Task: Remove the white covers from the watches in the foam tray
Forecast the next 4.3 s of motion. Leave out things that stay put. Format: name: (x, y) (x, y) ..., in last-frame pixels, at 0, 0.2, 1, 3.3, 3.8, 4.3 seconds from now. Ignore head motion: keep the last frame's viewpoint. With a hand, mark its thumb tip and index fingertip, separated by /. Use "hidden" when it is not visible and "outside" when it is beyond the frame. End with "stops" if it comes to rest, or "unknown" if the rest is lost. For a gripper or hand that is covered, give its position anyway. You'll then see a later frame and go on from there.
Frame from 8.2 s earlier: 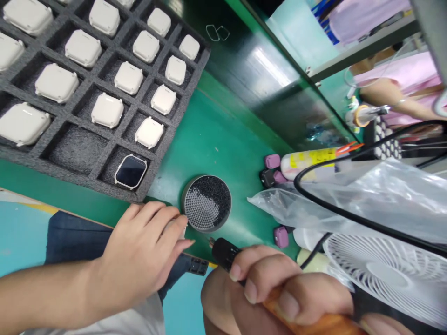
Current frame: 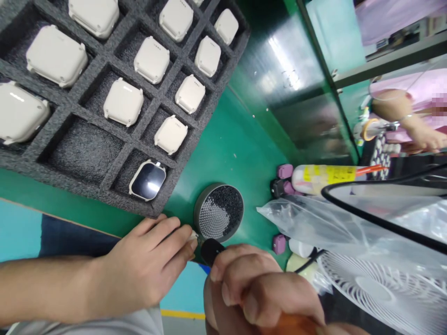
white smartwatch: (190, 239) (186, 241) (188, 248) stops
left hand: (182, 259)/(195, 242) (182, 256)/(195, 245) (177, 264)/(195, 252) (196, 274)/(197, 249) (189, 256)/(198, 255) (191, 259)/(200, 250)

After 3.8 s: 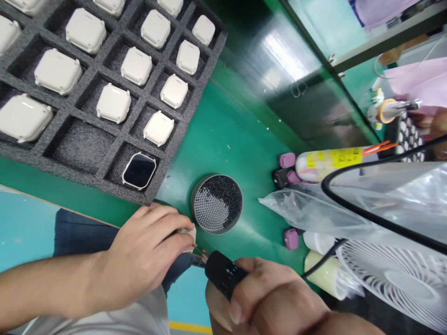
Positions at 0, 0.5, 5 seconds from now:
left hand: (184, 243)/(194, 242) (187, 246)/(195, 238) (183, 252)/(195, 231)

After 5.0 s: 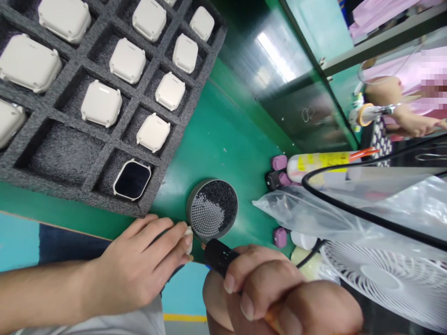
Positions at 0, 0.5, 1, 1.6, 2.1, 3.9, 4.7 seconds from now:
orange electric screwdriver: hidden hidden (294, 332) outside outside hidden (276, 318)
left hand: (179, 260)/(191, 239) (178, 260)/(190, 240) (183, 247)/(190, 232) (196, 227)/(199, 224) (180, 255)/(194, 242) (176, 265)/(190, 245) (179, 262)/(188, 239)

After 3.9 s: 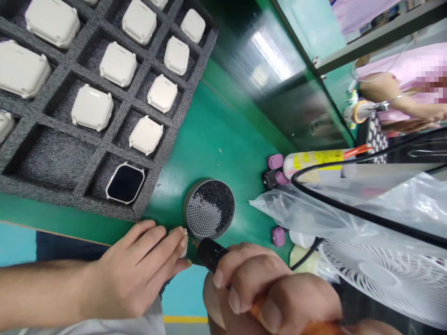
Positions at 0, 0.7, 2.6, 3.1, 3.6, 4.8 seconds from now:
orange electric screwdriver: hidden (267, 320) hidden hidden hidden (375, 330)

